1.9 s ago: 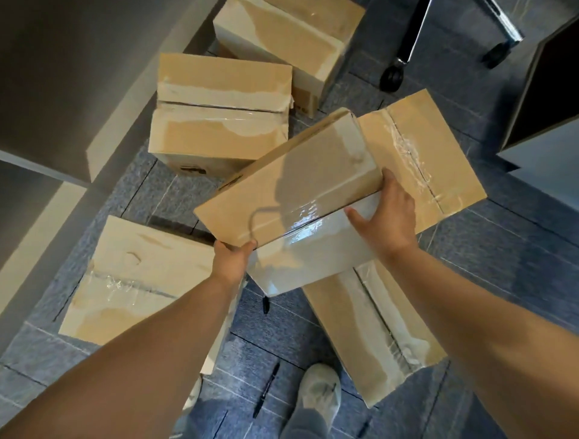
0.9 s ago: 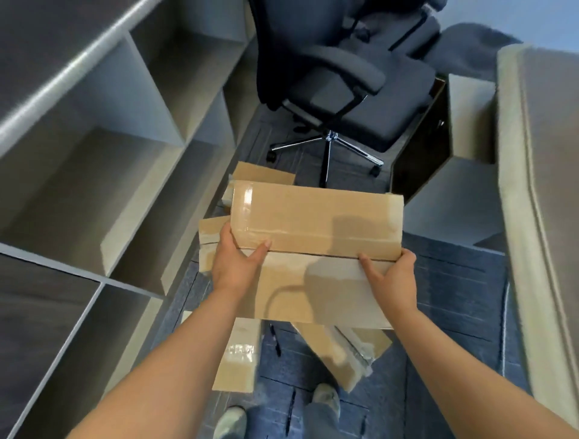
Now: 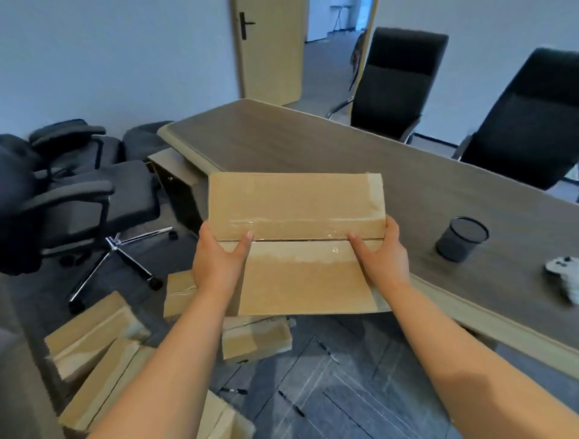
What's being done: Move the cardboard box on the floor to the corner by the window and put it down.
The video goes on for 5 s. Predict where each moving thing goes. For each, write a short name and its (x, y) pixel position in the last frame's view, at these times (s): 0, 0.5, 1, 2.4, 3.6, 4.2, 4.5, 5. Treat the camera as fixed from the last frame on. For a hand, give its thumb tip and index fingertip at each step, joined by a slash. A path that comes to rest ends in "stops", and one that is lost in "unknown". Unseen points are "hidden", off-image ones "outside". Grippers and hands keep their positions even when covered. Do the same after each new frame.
brown taped cardboard box: (300, 243) outside outside outside outside outside outside outside
left hand: (248, 229)/(213, 221) (554, 288)/(500, 254) outside outside outside outside outside outside
right hand: (353, 231)/(383, 212) outside outside outside outside outside outside outside

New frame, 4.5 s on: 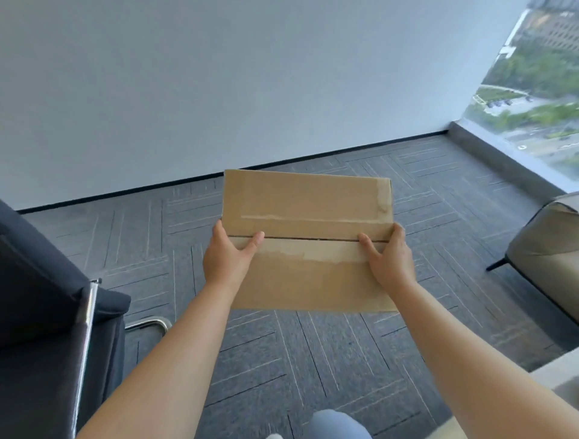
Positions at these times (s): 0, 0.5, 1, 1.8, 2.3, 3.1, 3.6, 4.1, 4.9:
brown taped cardboard box: (309, 241) (347, 129) (358, 78) (375, 40) (409, 25) (430, 12) (467, 12) (482, 15) (485, 63)
left hand: (262, 229)/(218, 216) (308, 147)/(279, 141) (330, 103)/(308, 99) (359, 66)/(346, 62) (390, 53)/(378, 51) (419, 40)/(413, 38) (451, 40)/(444, 40) (465, 47)/(459, 47) (466, 90)/(461, 89)
right hand: (360, 232)/(389, 223) (378, 154)/(400, 153) (386, 110)/(404, 111) (397, 78)/(414, 83) (425, 61)/(440, 64) (444, 50)/(457, 55) (477, 48)/(490, 52) (489, 54)/(500, 59) (484, 100)/(492, 105)

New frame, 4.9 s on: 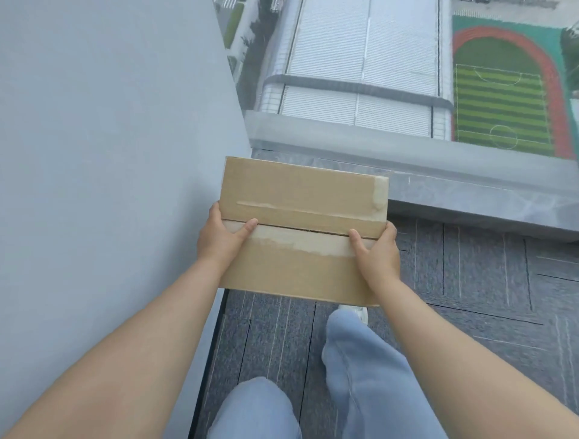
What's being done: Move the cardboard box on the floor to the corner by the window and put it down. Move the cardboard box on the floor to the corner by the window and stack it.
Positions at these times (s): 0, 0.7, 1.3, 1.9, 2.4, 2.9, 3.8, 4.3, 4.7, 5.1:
brown taped cardboard box: (303, 231) (293, 236) (289, 235) (283, 226) (283, 220) (280, 215) (280, 215) (280, 215) hidden hidden
left hand: (255, 218)/(226, 202) (266, 227)/(252, 220) (256, 244)/(244, 239) (248, 244)/(232, 240) (250, 235)/(233, 232) (247, 240)/(235, 235) (535, 390)/(519, 313) unknown
right hand: (353, 229)/(385, 222) (322, 237)/(338, 231) (319, 254)/(336, 249) (309, 249)/(330, 236) (310, 241)/(330, 228) (321, 238)/(334, 223) outside unknown

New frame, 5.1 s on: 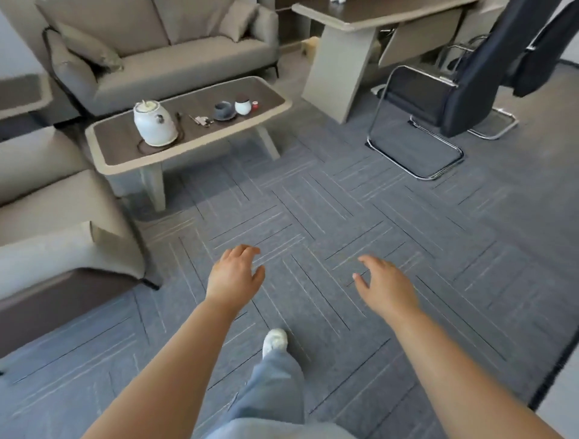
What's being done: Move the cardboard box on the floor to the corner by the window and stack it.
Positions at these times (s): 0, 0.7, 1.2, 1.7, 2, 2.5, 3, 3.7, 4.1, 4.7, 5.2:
left hand: (262, 263)/(257, 248) (318, 126)/(317, 121) (328, 102)/(325, 99) (311, 66)/(308, 66) (317, 38)/(314, 38) (314, 26)/(311, 27) (291, 18)/(286, 20) outside outside outside outside
right hand: (355, 270)/(361, 254) (381, 165)/(387, 161) (382, 97)/(383, 96) (353, 57)/(355, 57) (360, 51)/(363, 52) (348, 26)/(348, 26) (317, 8)/(316, 9) outside/(289, 0) outside outside outside

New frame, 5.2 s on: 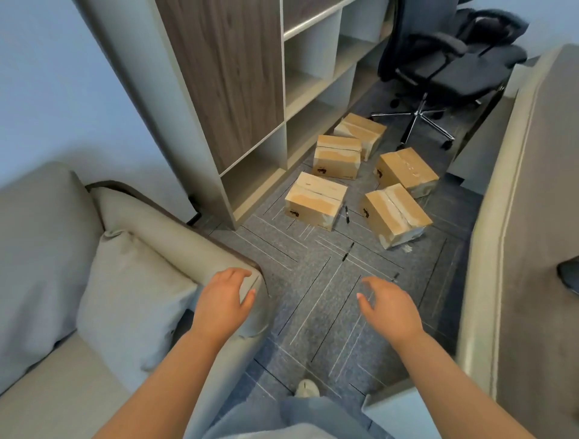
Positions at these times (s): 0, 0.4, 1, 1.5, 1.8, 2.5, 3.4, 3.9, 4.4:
pale cardboard box with torn patches: (316, 200) (316, 200) (316, 200) (316, 200) (316, 200) (317, 200) (330, 181) (371, 134) (409, 109)
left hand: (252, 287)/(249, 271) (272, 216)/(268, 207) (311, 116)/(309, 112) (315, 110)/(312, 109) (311, 125)/(307, 128) (301, 184)/(296, 178) (316, 159)/(305, 160) (354, 106)/(340, 107) (395, 70)/(384, 71)
right hand: (359, 291)/(363, 276) (362, 203)/(366, 196) (369, 157)/(373, 156) (362, 120)/(363, 122) (351, 132)/(355, 134) (333, 194)/(342, 193) (345, 169)/(358, 173) (393, 119)/(409, 125) (431, 93)/(452, 102)

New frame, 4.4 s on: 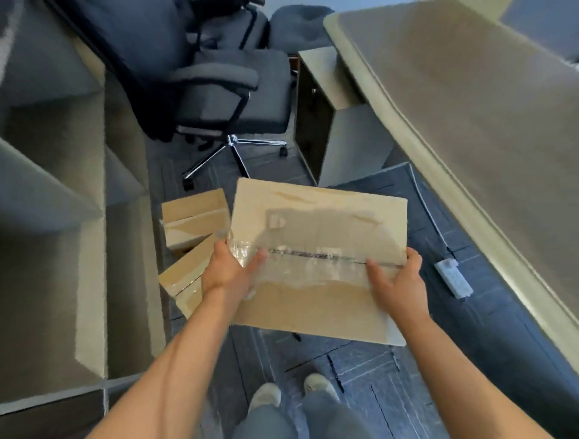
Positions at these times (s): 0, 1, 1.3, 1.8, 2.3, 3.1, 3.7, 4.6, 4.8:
pale cardboard box with torn patches: (318, 260) outside outside outside hidden hidden hidden hidden hidden
left hand: (263, 245)/(232, 244) outside outside unknown
right hand: (370, 260)/(404, 247) outside unknown

